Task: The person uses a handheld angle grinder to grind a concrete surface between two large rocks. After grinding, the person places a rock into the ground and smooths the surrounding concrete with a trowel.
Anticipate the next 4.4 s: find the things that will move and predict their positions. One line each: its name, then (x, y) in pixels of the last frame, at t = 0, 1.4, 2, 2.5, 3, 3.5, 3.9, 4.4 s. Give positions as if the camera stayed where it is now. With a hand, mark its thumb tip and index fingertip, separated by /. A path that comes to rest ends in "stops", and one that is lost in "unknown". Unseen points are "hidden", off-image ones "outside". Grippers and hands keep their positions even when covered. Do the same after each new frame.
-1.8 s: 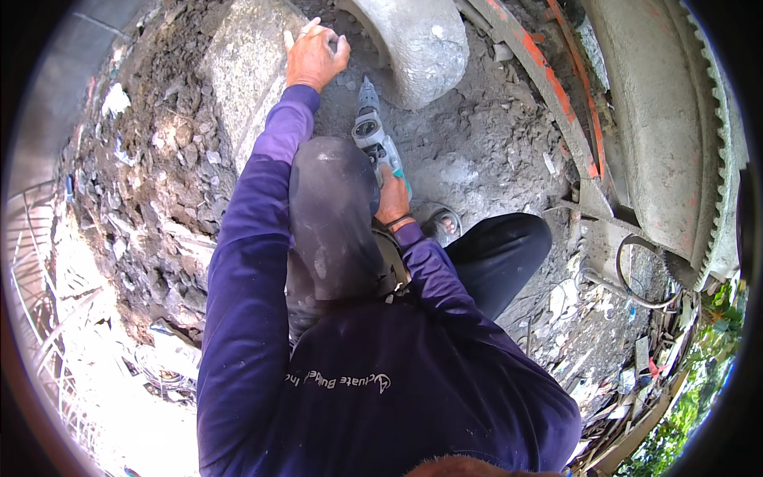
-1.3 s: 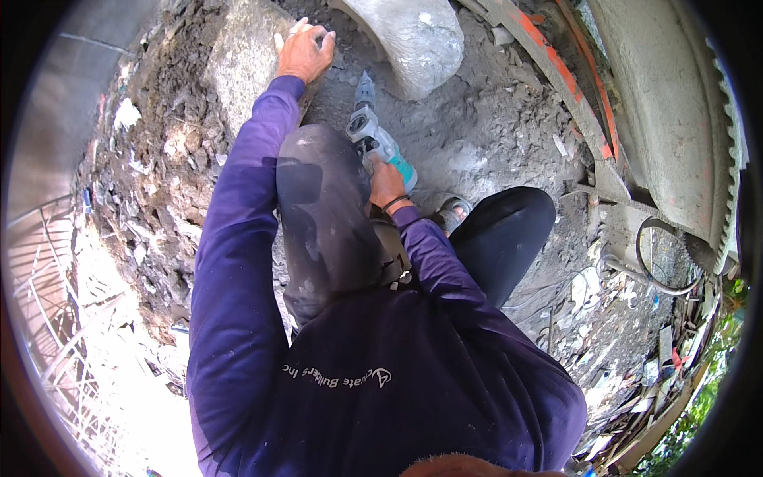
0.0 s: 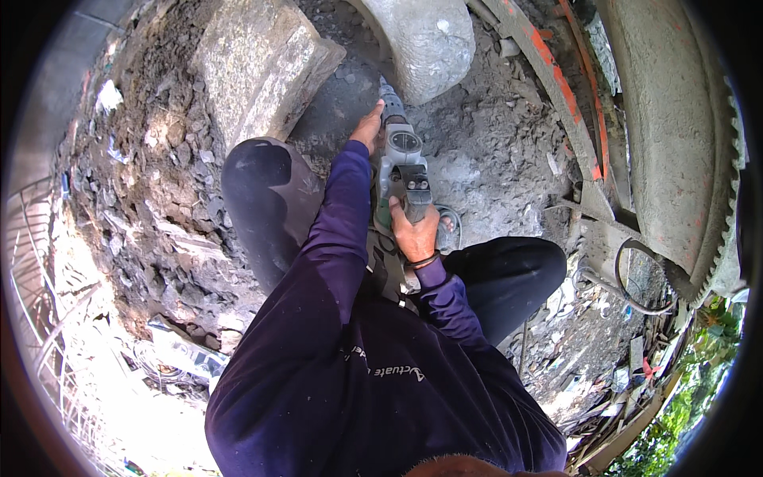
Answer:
teal and grey rotary hammer: (403, 161) (396, 119) (400, 114) (394, 128) (381, 132) (392, 176) (413, 189) (382, 103)
left hand: (374, 100)/(383, 111) (369, 71)/(378, 85) (352, 91)/(359, 100) (363, 125)/(365, 139) (380, 133)/(366, 145) (363, 129)/(353, 144) (385, 130)/(398, 145) (361, 66)/(371, 76)
right hand: (391, 200)/(397, 197) (382, 134)/(382, 136) (393, 141)/(397, 138) (389, 160)/(397, 154) (374, 174)/(384, 156) (390, 191)/(395, 195) (406, 219)/(412, 210) (376, 142)/(386, 132)

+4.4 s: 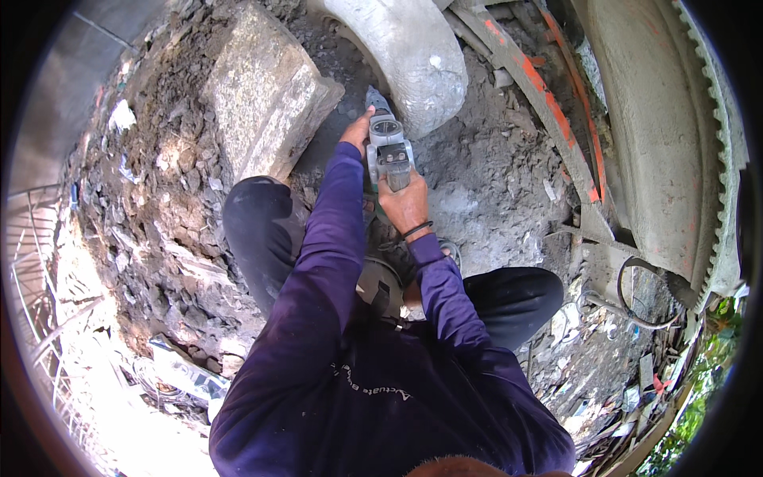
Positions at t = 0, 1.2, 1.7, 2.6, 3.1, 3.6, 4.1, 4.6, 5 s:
teal and grey rotary hammer: (387, 143) (373, 136) (409, 159) (355, 152) (359, 143) (369, 131) (382, 125) (401, 136) (401, 142)
left hand: (370, 108)/(379, 117) (321, 142)/(343, 151) (409, 180)/(391, 165) (320, 156)/(330, 152) (330, 138)/(336, 137) (364, 122)/(361, 128) (401, 123)/(382, 126) (435, 148)/(383, 142) (434, 163)/(376, 150)
right hand: (380, 180)/(390, 171) (368, 170)/(378, 160) (404, 182)/(415, 174) (315, 169)/(331, 164) (321, 151)/(336, 150) (343, 134)/(353, 136) (374, 130)/(384, 130) (398, 153)/(405, 152) (397, 168)/(403, 167)

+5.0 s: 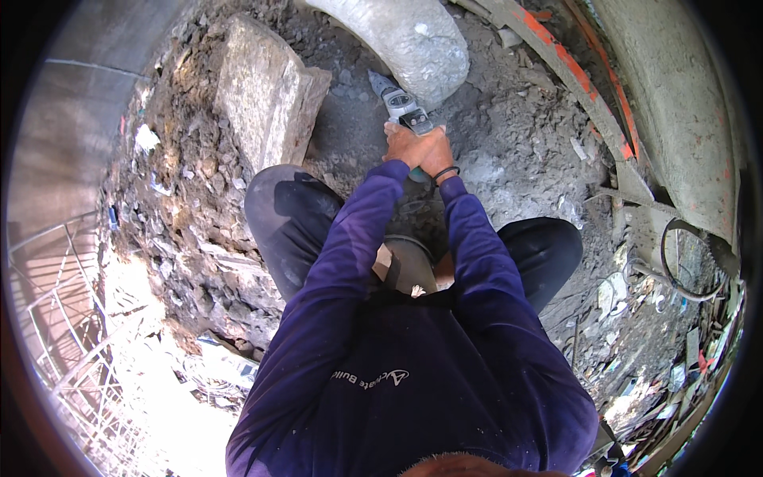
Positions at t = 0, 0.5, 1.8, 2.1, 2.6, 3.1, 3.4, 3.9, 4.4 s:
teal and grey rotary hammer: (407, 114) (415, 127) (407, 133) (410, 136) (423, 147) (420, 146) (420, 151) stops
left hand: (442, 129)/(385, 127) (457, 152)/(396, 143) (442, 149)/(389, 139) (440, 158)/(393, 143) (467, 186)/(413, 159) (466, 179)/(414, 159) (439, 130)/(399, 123) (340, 56)/(324, 50) (335, 55)/(331, 51)
right hand: (409, 142)/(416, 140) (423, 158)/(424, 154) (408, 165)/(420, 159) (413, 169)/(423, 165) (466, 174)/(422, 165) (432, 179)/(435, 174) (430, 168)/(429, 177) (428, 171)/(429, 178) (428, 174)/(434, 181)

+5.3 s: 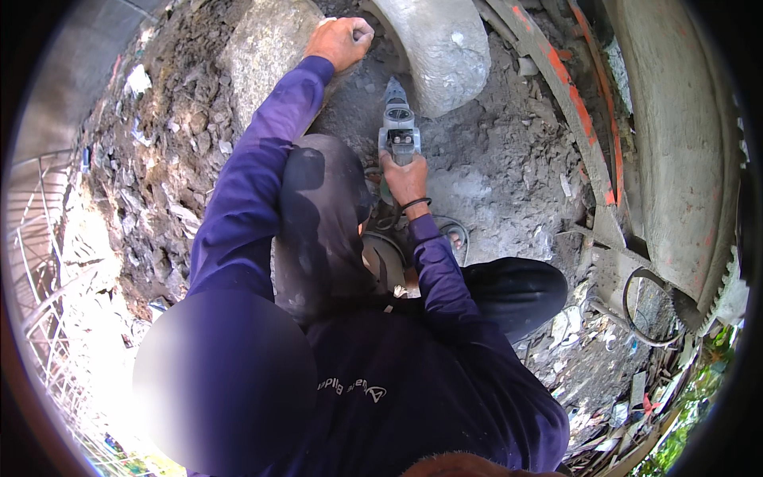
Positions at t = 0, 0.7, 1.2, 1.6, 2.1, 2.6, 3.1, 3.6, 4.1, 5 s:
teal and grey rotary hammer: (399, 131) (419, 140) (417, 139) (417, 140) (403, 131) (373, 124) (398, 136) (412, 142) (408, 148) (407, 176)
left hand: (369, 37)/(367, 32) (367, 37)/(365, 33) (366, 39)/(363, 34) (367, 39)/(364, 34) (371, 39)/(369, 34) (371, 35)/(372, 32) (374, 34)/(372, 30) (373, 33)/(372, 28) (366, 37)/(365, 32) (391, 156)/(371, 161)
right hand: (385, 155)/(394, 156) (416, 170)/(417, 171) (414, 168)/(417, 172) (414, 169)/(417, 173) (394, 160)/(401, 162) (358, 154)/(372, 147) (392, 159)/(394, 167) (415, 156)/(415, 165) (405, 169)/(405, 174) (437, 192)/(429, 197)

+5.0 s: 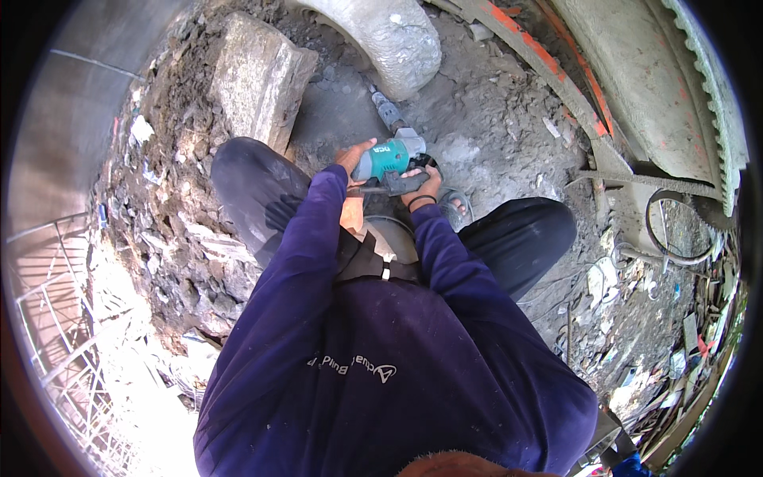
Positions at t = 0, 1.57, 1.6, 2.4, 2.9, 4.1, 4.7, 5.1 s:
teal and grey rotary hammer: (397, 155) (401, 158) (402, 156) (399, 141) (381, 123) (416, 150) (440, 166) (431, 167)
left hand: (375, 138)/(362, 151) (408, 152)/(377, 135) (408, 151)/(377, 134) (402, 130)/(376, 120) (357, 105)/(342, 111) (402, 182)/(424, 179) (407, 189)/(423, 195) (404, 192)/(422, 194)
right hand: (430, 165)/(423, 170) (425, 186)/(420, 193) (425, 184)/(420, 191) (426, 170)/(421, 172) (408, 131)/(410, 136) (406, 152)/(414, 147) (443, 158)/(445, 163) (433, 165)/(441, 162)

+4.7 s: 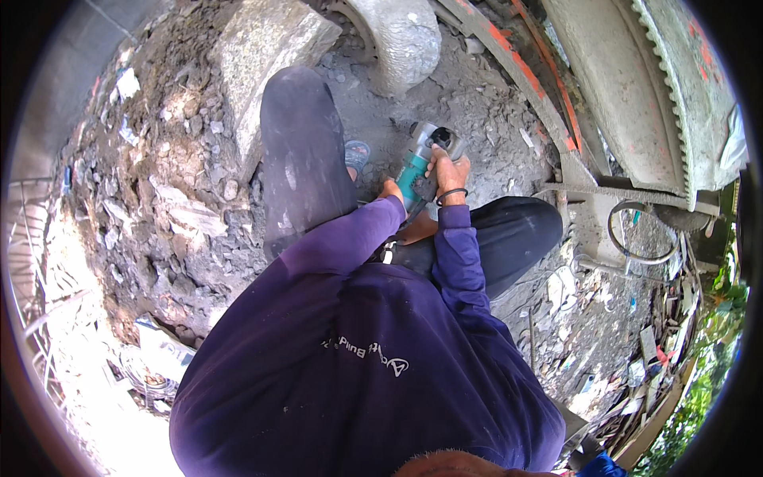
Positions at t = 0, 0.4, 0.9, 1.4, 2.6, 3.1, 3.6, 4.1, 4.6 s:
teal and grey rotary hammer: (424, 157) (418, 155) (388, 136) (398, 135) (395, 144) (386, 134) (399, 146) (416, 157) (432, 135)
left hand: (386, 180)/(399, 188) (386, 179)/(403, 182) (383, 169)/(386, 174) (378, 165)/(390, 177) (379, 174)/(380, 187) (379, 174)/(378, 178) (379, 168)/(396, 172) (400, 171)/(420, 186) (411, 150)/(433, 162)
right hand: (434, 145)/(435, 150) (426, 149)/(432, 149) (383, 149)/(397, 142) (399, 141)/(410, 140) (398, 151)/(408, 153) (388, 142)/(397, 141) (400, 153)/(408, 152) (421, 148)/(429, 148) (435, 114)/(439, 122)

